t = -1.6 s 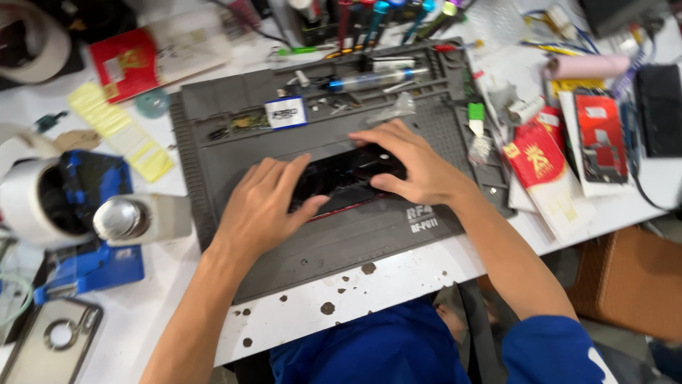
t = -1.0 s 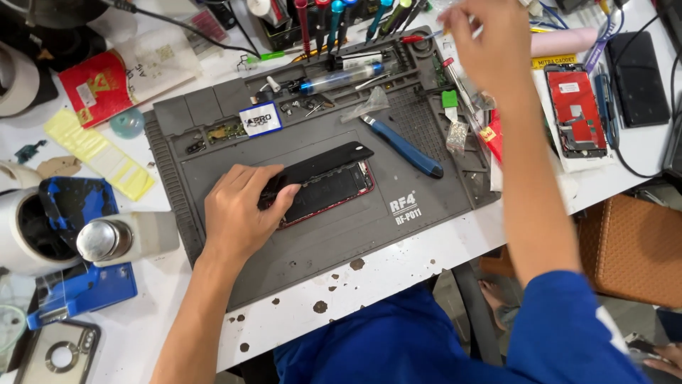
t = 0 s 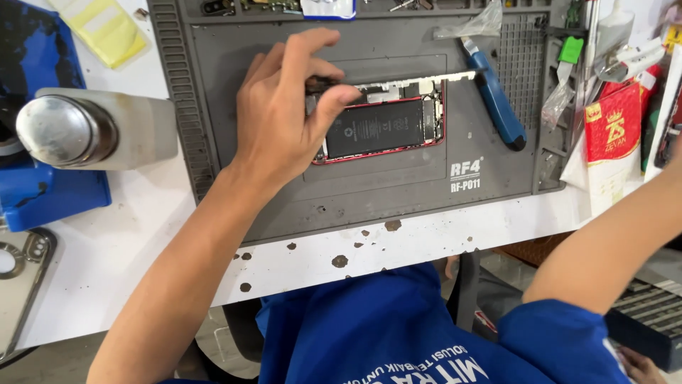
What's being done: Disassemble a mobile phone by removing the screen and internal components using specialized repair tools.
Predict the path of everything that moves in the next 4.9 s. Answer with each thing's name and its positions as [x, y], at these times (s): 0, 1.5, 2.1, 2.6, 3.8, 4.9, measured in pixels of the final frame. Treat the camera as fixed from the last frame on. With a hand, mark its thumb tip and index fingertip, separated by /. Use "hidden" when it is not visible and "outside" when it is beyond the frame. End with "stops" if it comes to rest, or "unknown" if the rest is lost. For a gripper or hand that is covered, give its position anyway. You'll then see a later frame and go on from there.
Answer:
red smartphone with black screen: [378, 119] [405, 105] [399, 109] [401, 106] [401, 101] [397, 105]
green-capped precision screwdriver: hidden [492, 72] [464, 99] [485, 91] [483, 77] [528, 40]
left hand: [351, 92]/[330, 45] [337, 61]/[353, 60] [331, 65]/[355, 62] [331, 61]/[353, 63] [326, 51]/[346, 70] [323, 57]/[341, 71]

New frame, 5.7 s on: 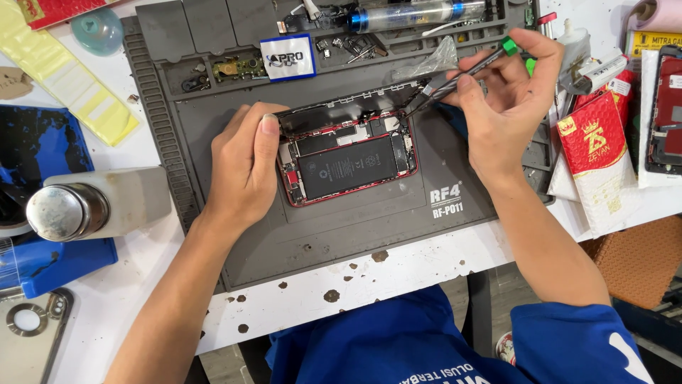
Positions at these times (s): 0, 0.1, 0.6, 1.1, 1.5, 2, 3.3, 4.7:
green-capped precision screwdriver: [460, 78] [459, 81] [468, 93] [458, 131] [446, 134] [442, 144] [401, 112] [392, 135]
left hand: [268, 119]/[293, 126] [267, 119]/[292, 125] [266, 119]/[291, 126] [264, 121]/[290, 126] [261, 120]/[289, 126] [264, 117]/[291, 122] [273, 109]/[302, 115] [268, 116]/[294, 124]
right hand: [461, 73]/[510, 44] [458, 76]/[507, 48] [453, 90]/[483, 71] [451, 135]/[431, 123] [450, 149]/[404, 128] [454, 153]/[404, 130] [380, 124]/[432, 91] [383, 151]/[416, 136]

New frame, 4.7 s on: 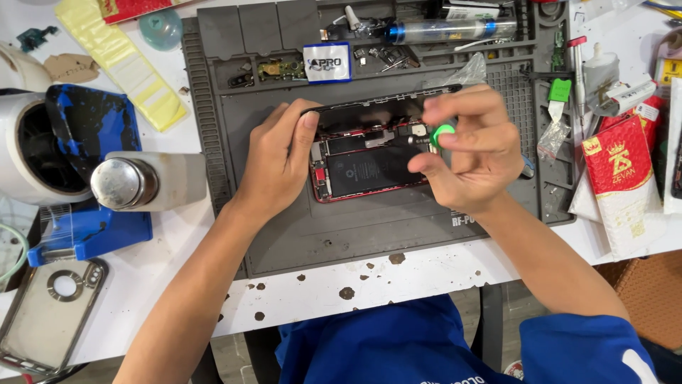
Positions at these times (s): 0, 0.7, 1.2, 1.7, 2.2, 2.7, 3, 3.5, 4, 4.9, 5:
green-capped precision screwdriver: [424, 138] [419, 142] [404, 132] [497, 91] [483, 81] [486, 90] [494, 117] [472, 158] [458, 171] [504, 171] [549, 156]
left hand: [307, 114]/[329, 123] [307, 115]/[329, 125] [305, 116]/[327, 125] [307, 120]/[324, 123] [306, 118]/[320, 126] [303, 120]/[316, 128] stops
right hand: [414, 153]/[447, 140] [415, 149]/[437, 150] [392, 146]/[434, 121] [477, 92]/[561, 55] [462, 87]/[529, 47] [459, 98]/[521, 60] [463, 124]/[492, 108] [459, 164]/[439, 143] [457, 180]/[420, 139] [505, 163]/[480, 177] [545, 162]/[553, 154]

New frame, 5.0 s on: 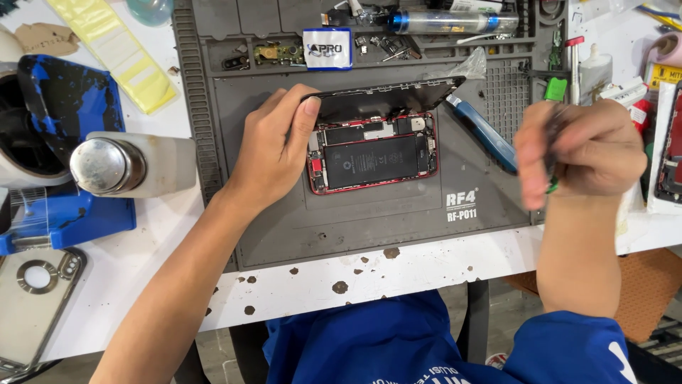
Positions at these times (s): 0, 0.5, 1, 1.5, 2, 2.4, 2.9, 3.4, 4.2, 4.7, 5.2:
green-capped precision screwdriver: [553, 149] [439, 127] [418, 119] [417, 116] [412, 118] [404, 130] [409, 130] [403, 132] [490, 100] [498, 74] [511, 75]
right hand: [548, 156]/[560, 147] [412, 139]/[424, 112] [396, 126]/[449, 99] [397, 125]/[452, 94] [396, 128]/[442, 98] [407, 133]/[431, 120] [406, 148]/[424, 137] [420, 131]/[427, 132] [488, 101]/[546, 70] [501, 77]/[553, 28] [512, 79]/[569, 43]

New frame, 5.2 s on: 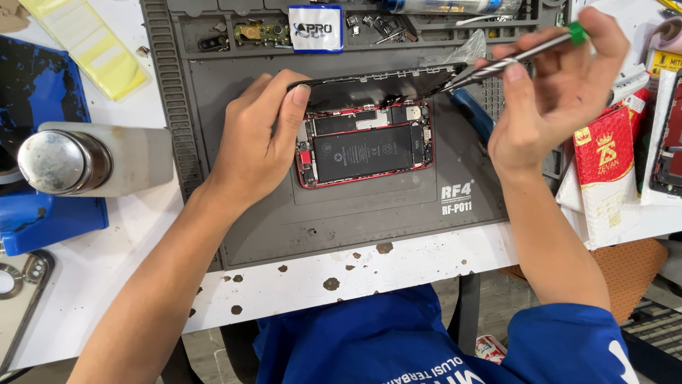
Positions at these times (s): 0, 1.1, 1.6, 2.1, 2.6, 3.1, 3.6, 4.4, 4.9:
green-capped precision screwdriver: [514, 59] [440, 105] [425, 106] [430, 102] [435, 98] [434, 110] [428, 111] [483, 97] [495, 103]
left hand: [299, 92]/[313, 101] [296, 94]/[302, 112] [295, 92]/[299, 113] [297, 93]/[304, 112] [298, 91]/[306, 108] [296, 91]/[306, 107] [297, 94]/[309, 105] [297, 96]/[306, 113] [295, 97]/[303, 114]
right hand: [514, 63]/[578, 24] [439, 101]/[488, 94] [441, 105]/[453, 101] [436, 110]/[454, 96] [453, 104]/[455, 102] [436, 105]/[450, 110] [404, 125]/[443, 108] [489, 95]/[541, 66] [495, 104]/[549, 81]

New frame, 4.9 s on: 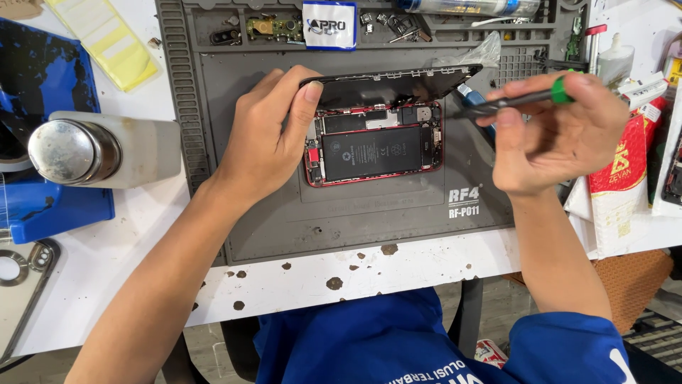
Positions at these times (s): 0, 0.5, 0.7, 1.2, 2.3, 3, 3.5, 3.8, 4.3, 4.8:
green-capped precision screwdriver: [514, 101] [439, 142] [426, 146] [420, 156] [436, 147] [434, 153] [438, 148] [438, 149] [434, 148] [431, 144]
right hand: [513, 103]/[572, 80] [409, 131]/[421, 120] [434, 120]/[402, 119] [416, 106]/[409, 117] [411, 100]/[407, 110] [405, 108]/[409, 112] [414, 100]/[407, 109] [409, 104]/[406, 110] [406, 106]/[411, 111] [411, 104]/[411, 108]

